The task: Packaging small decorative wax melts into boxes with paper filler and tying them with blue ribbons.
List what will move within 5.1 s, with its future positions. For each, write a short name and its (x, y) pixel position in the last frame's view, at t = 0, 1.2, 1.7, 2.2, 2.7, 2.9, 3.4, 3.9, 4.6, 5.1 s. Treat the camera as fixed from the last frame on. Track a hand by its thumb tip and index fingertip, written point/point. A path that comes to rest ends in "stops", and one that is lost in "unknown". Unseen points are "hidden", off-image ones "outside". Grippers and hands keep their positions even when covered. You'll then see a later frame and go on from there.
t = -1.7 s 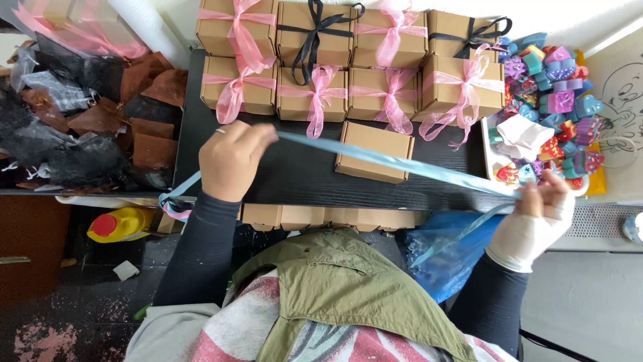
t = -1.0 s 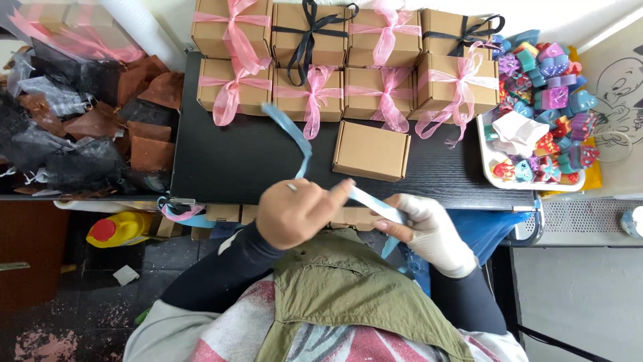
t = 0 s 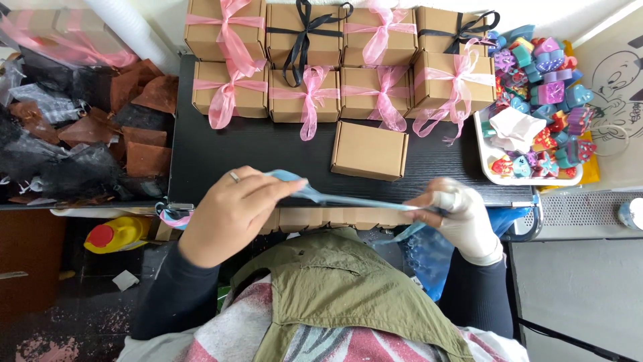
small brown cardboard box: (370, 151) (370, 151) (368, 156) (344, 174) (335, 205) (318, 205) (319, 188) (327, 189) (340, 198) (331, 197)
light blue satin ribbon: (347, 200) (308, 216) (332, 211) (319, 238) (351, 219) (363, 212) (364, 191) (371, 187) (377, 185) (378, 191)
left hand: (285, 202)/(301, 181) (275, 215)/(292, 210) (318, 205)/(327, 200) (331, 182)/(330, 170) (311, 191)/(333, 169) (294, 190)/(319, 172) (311, 182)/(306, 149) (308, 186)/(284, 138) (371, 243)/(376, 150) (339, 244)/(368, 165)
right hand: (410, 219)/(411, 206) (405, 215)/(411, 182) (370, 187)/(405, 149) (329, 213)/(375, 191) (368, 212)/(351, 212) (377, 209)/(381, 217) (401, 195)/(407, 207) (408, 170)/(411, 181) (383, 169)/(365, 169) (412, 167)/(387, 166)

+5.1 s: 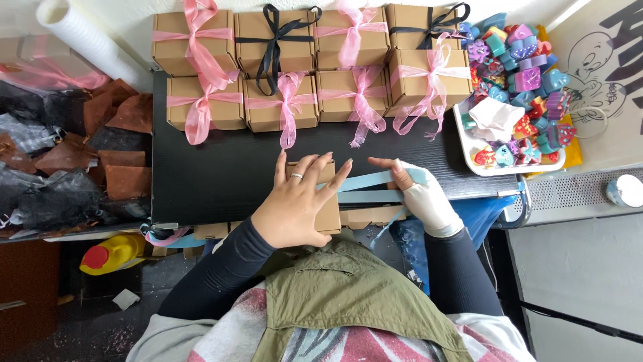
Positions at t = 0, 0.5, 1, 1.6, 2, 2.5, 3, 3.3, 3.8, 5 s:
small brown cardboard box: (316, 197) (314, 193) (317, 188) (318, 176) (327, 181) (360, 194) (360, 195) (361, 195) (367, 207) (379, 172)
light blue satin ribbon: (362, 188) (372, 188) (379, 196) (338, 201) (343, 199) (346, 201) (347, 197) (350, 197) (364, 210) (384, 177)
left hand: (328, 244)/(349, 163) (326, 238)/(353, 179) (325, 235)/(349, 174) (354, 194)/(356, 154) (342, 178)/(328, 138) (335, 191)/(336, 162) (330, 191)/(338, 165) (330, 191)/(340, 165) (309, 187)/(320, 166) (324, 231)/(352, 217)
right hand: (394, 161)/(370, 162) (426, 162)/(410, 168) (448, 221)/(450, 168) (313, 224)/(297, 204) (336, 169)/(342, 146) (360, 169)/(366, 161) (373, 213)/(386, 212) (378, 211)/(374, 220) (399, 214)/(401, 232) (412, 181)/(391, 171)

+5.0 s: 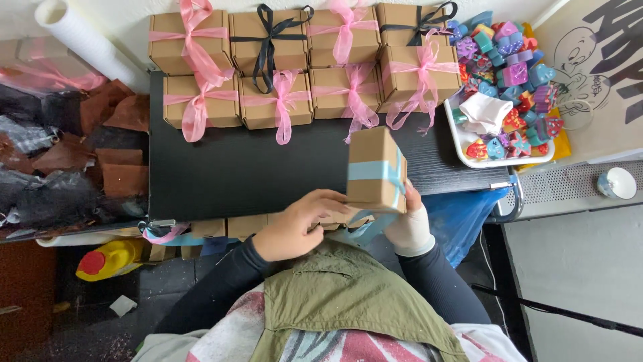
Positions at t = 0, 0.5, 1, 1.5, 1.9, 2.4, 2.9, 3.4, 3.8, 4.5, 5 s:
small brown cardboard box: (376, 171) (328, 192) (330, 184) (331, 187) (327, 187) (325, 188) (330, 189) (333, 189) (334, 196) (335, 189) (337, 187)
light blue satin ribbon: (380, 176) (326, 203) (329, 186) (334, 188) (342, 188) (321, 186) (323, 188) (328, 184) stops
left hand: (321, 231)/(349, 217) (316, 204)/(307, 174) (317, 187)/(290, 153) (327, 199)/(298, 167) (358, 240)/(352, 201) (234, 145)/(231, 130) (327, 197)/(312, 186) (324, 189)/(324, 166) (326, 188)/(328, 162) (329, 188)/(332, 161) (328, 185)/(328, 158)
right hand: (408, 180)/(388, 170) (359, 208)/(364, 213) (357, 181)/(377, 192) (360, 168)/(362, 185) (361, 168)/(358, 184) (361, 168)/(349, 183) (360, 177)/(353, 194) (369, 147)/(379, 161) (357, 184)/(372, 183) (337, 201)/(338, 191) (332, 228)/(347, 200)

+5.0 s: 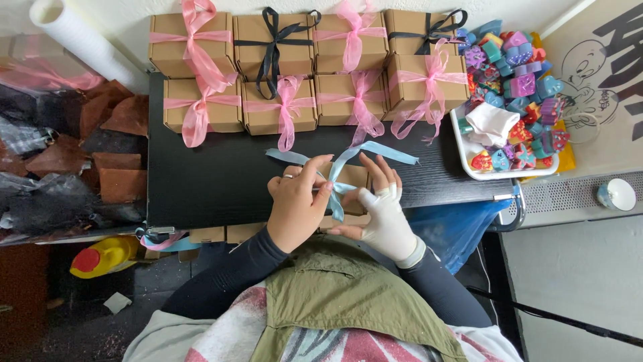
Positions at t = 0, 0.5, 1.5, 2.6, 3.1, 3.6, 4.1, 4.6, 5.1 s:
light blue satin ribbon: (335, 184) (339, 189) (333, 187) (336, 188) (330, 190) (331, 191) (332, 197) (337, 193) (343, 195)
left hand: (330, 186)/(331, 160) (333, 184)/(334, 162) (322, 198)/(295, 193) (300, 202)/(283, 209) (296, 205)/(294, 227) (312, 232)/(320, 220) (333, 191)/(344, 172) (325, 184)/(318, 176) (336, 189)/(345, 187)
right hand: (333, 230)/(349, 202) (455, 285)/(455, 275) (349, 194)/(363, 177) (370, 201)/(342, 186) (368, 202)/(338, 187) (372, 202)/(339, 185) (370, 200)/(342, 187) (372, 194)/(355, 180) (377, 195)/(390, 196)

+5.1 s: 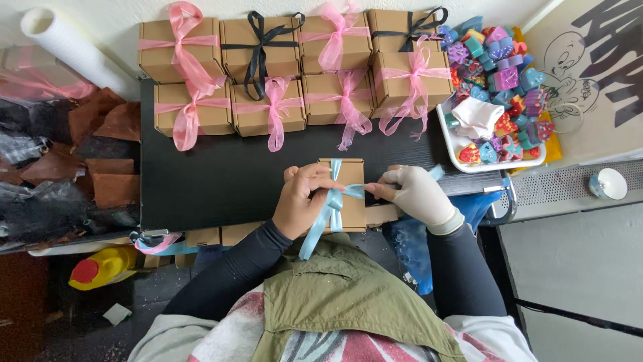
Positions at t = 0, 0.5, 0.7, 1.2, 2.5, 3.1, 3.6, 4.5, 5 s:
left hand: (328, 188)/(338, 186) (334, 194)/(336, 161) (331, 190)/(344, 167) (328, 187)/(339, 180) (302, 183)/(285, 174) (302, 195)/(289, 188) (304, 196)/(293, 189) (338, 222)/(326, 170) (331, 226)/(319, 163)
right hand: (369, 192)/(382, 193) (349, 178)/(345, 186) (325, 221)/(339, 220) (353, 205)/(365, 204) (371, 190)/(374, 186) (379, 188)/(386, 166) (383, 183)/(376, 168) (365, 187)/(384, 158) (358, 218)/(365, 170)

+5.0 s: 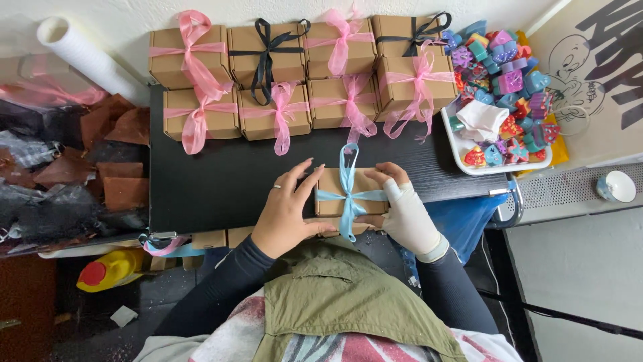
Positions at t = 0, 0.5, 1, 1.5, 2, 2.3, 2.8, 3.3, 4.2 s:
small brown cardboard box: (352, 192) (334, 112) (346, 91) stops
light blue satin ribbon: (349, 196) (333, 116) (343, 87) stops
left hand: (334, 230)/(322, 167) (322, 146)/(296, 97) (329, 117)/(311, 69) (329, 121)/(327, 87) (330, 118)/(329, 90) (331, 119)/(330, 91) (331, 121)/(331, 91) (334, 124)/(328, 89) (280, 187)/(278, 184)
right hand: (360, 221)/(368, 173) (373, 204)/(398, 160) (370, 179)/(379, 167) (344, 136)/(358, 135) (345, 136)/(359, 126) (337, 132)/(350, 126) (341, 138)/(349, 136) (344, 148)/(357, 158) (325, 216)/(325, 217)

